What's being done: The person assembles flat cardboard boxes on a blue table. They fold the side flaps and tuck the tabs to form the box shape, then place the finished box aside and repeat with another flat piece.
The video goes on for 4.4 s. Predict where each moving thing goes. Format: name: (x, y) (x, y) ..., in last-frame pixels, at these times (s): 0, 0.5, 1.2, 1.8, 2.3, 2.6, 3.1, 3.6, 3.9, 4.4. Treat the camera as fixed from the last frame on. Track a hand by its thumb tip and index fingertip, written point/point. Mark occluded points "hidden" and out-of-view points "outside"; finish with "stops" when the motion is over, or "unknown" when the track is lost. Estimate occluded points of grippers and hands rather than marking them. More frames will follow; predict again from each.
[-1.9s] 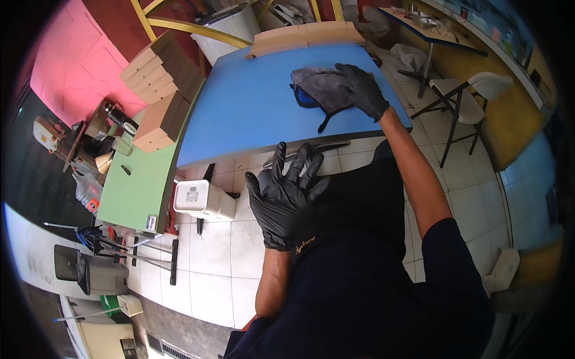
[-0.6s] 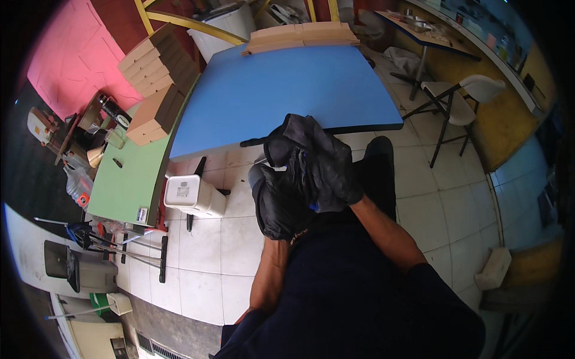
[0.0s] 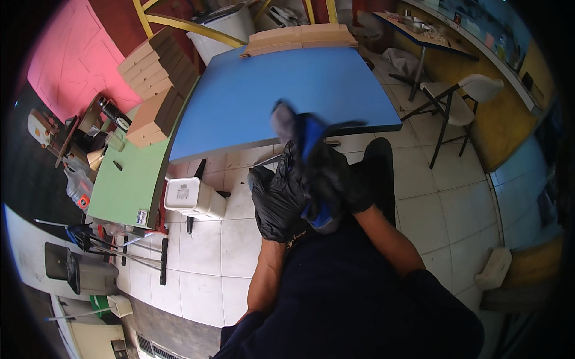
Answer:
grey and blue cleaning cloth: (310, 162) (310, 166) (316, 165) (312, 179) (316, 171) (331, 168) (323, 187) (319, 182) (331, 189) (313, 163)
left hand: (262, 168)/(289, 147) (283, 177)/(300, 161) (293, 180)/(304, 166) (305, 186)/(312, 167) (327, 206)/(323, 174) (324, 195)/(322, 163) (332, 193)/(329, 193) (313, 176)/(293, 148) (322, 187)/(314, 161) (314, 175)/(308, 162)
right hand: (324, 156)/(312, 152) (318, 163)/(306, 154) (341, 164)/(327, 153) (317, 170)/(310, 158) (320, 177)/(314, 162) (338, 169)/(328, 162) (333, 176)/(332, 159) (330, 178)/(324, 164) (346, 162)/(334, 148) (326, 185)/(330, 169)

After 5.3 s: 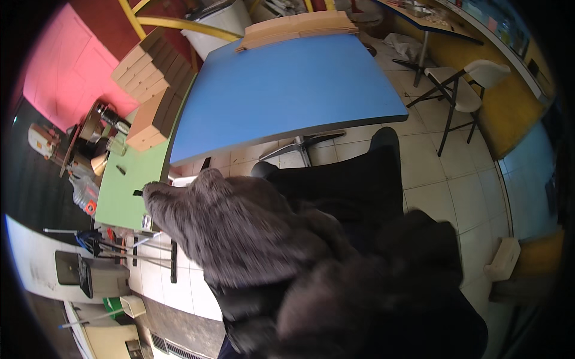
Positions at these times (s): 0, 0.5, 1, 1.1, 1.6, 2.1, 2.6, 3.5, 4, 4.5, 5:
grey and blue cleaning cloth: (261, 247) (366, 230) (135, 204) (122, 207) (118, 198) (115, 199) (113, 192) stops
flat brown cardboard box blank: (297, 25) (297, 25) (297, 25) (297, 25) (297, 25) (297, 25) (297, 25) (297, 25) (297, 25) (293, 32) (289, 12)
left hand: (297, 238)/(269, 201) (266, 233)/(242, 205) (129, 209)/(123, 208) (119, 211)/(111, 210) (99, 199)/(94, 200) (107, 205)/(108, 198) (212, 212)/(211, 208) (263, 192)/(257, 187) (266, 172)/(259, 167) (266, 169)/(260, 164) (268, 167)/(261, 162)
right hand: (312, 277)/(305, 225) (298, 278)/(274, 241) (347, 164)/(342, 148) (362, 163)/(361, 149) (380, 168)/(384, 158) (394, 173)/(396, 164) (370, 178)/(372, 161) (393, 141)/(384, 136) (311, 31)/(311, 31) (317, 33)/(314, 33) (311, 4)/(300, 1)

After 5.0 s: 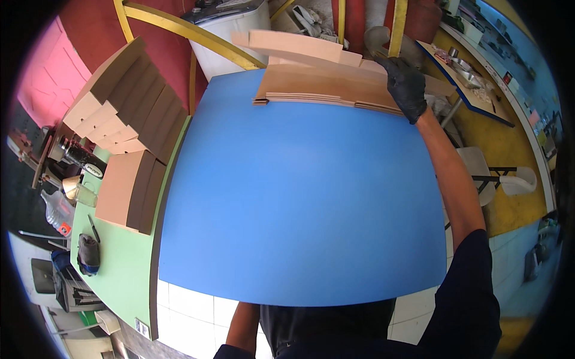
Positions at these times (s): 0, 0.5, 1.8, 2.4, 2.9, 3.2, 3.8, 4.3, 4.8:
flat brown cardboard box blank: (346, 59) (361, 174) (373, 192) (375, 215) (396, 224) (374, 213) (379, 277) (391, 271) (362, 267)
left hand: (271, 263)/(263, 253) (260, 275)/(254, 265) (332, 154)/(325, 127) (356, 235)/(392, 210) (343, 197)/(325, 125) (318, 194)/(335, 161) (356, 227)/(369, 176) (386, 169)/(397, 146) (370, 192)/(328, 166)
right hand: (391, 70)/(378, 59) (476, 235)/(486, 222) (451, 201)/(449, 192) (465, 147)/(467, 129) (456, 188)/(452, 174) (434, 213)/(431, 204) (476, 206)/(490, 203) (461, 205)/(466, 210) (404, 225)/(426, 186)

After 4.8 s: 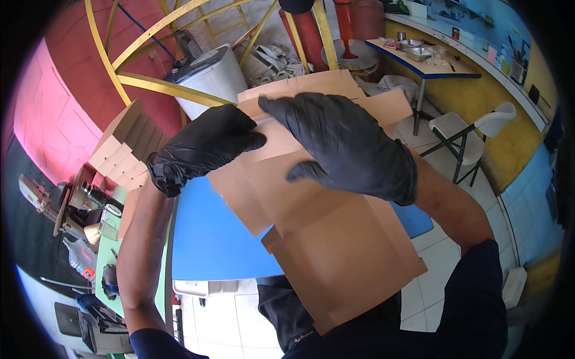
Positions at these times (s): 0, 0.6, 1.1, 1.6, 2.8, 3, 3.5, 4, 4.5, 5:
flat brown cardboard box blank: (314, 214) (319, 212) (311, 200) (299, 207) (312, 197) (319, 188) (319, 189) (320, 194) (318, 198) (315, 193)
left hand: (264, 136)/(245, 134) (255, 139)/(233, 128) (229, 133)/(211, 128) (216, 144)/(205, 135) (215, 97)/(216, 89) (209, 97)/(220, 103) (203, 97)/(224, 102) (218, 127)/(231, 125) (226, 151)/(237, 146) (238, 157)/(248, 154)
right hand: (298, 149)/(283, 114) (286, 120)/(285, 112) (339, 98)/(334, 79) (369, 132)/(343, 77) (383, 82)/(370, 50) (368, 77)/(356, 51) (355, 65)/(345, 63) (363, 92)/(351, 76) (356, 84)/(346, 84) (356, 106)/(349, 108)

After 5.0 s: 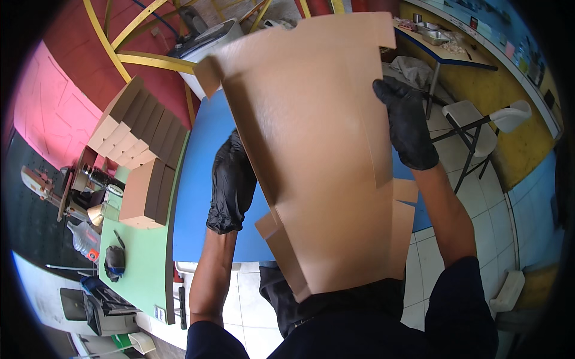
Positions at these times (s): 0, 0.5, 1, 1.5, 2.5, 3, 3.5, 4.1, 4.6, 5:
flat brown cardboard box blank: (325, 175) (319, 166) (309, 158) (316, 157) (311, 192) (305, 194) (310, 183) (302, 174) (306, 181) (309, 178)
left hand: (240, 134)/(253, 129) (252, 144)/(258, 143) (260, 153)/(256, 157) (257, 166)/(263, 160) (259, 187)/(268, 193) (268, 222)/(275, 223) (275, 227)/(280, 226) (272, 233)/(275, 232) (273, 255)/(284, 258) (284, 252)/(290, 256)
right hand: (374, 83)/(365, 85) (361, 106)/(351, 103) (352, 140)/(343, 125) (358, 131)/(355, 117) (355, 191)/(354, 186) (351, 200)/(347, 202) (356, 206)/(352, 207) (360, 224)/(351, 211) (370, 231)/(361, 220) (379, 251)/(374, 249)

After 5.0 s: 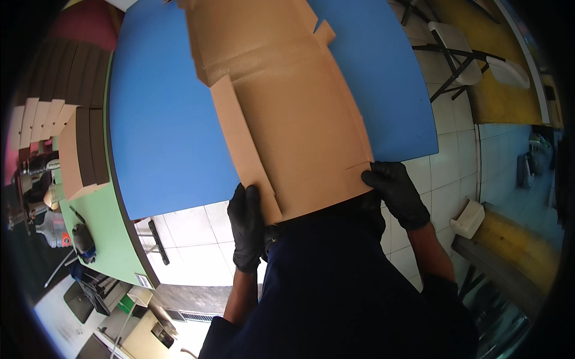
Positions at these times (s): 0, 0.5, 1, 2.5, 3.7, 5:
flat brown cardboard box blank: (274, 81) (266, 86) (290, 85) (285, 152) (305, 247) (213, 317)
left hand: (252, 185)/(258, 183) (269, 216)/(269, 221) (314, 230)/(304, 222) (80, 55)/(89, 31) (147, 164)/(137, 136) (53, 268)/(43, 249)
right hand: (367, 176)/(358, 170) (364, 179)/(359, 177) (352, 202)/(362, 171) unknown

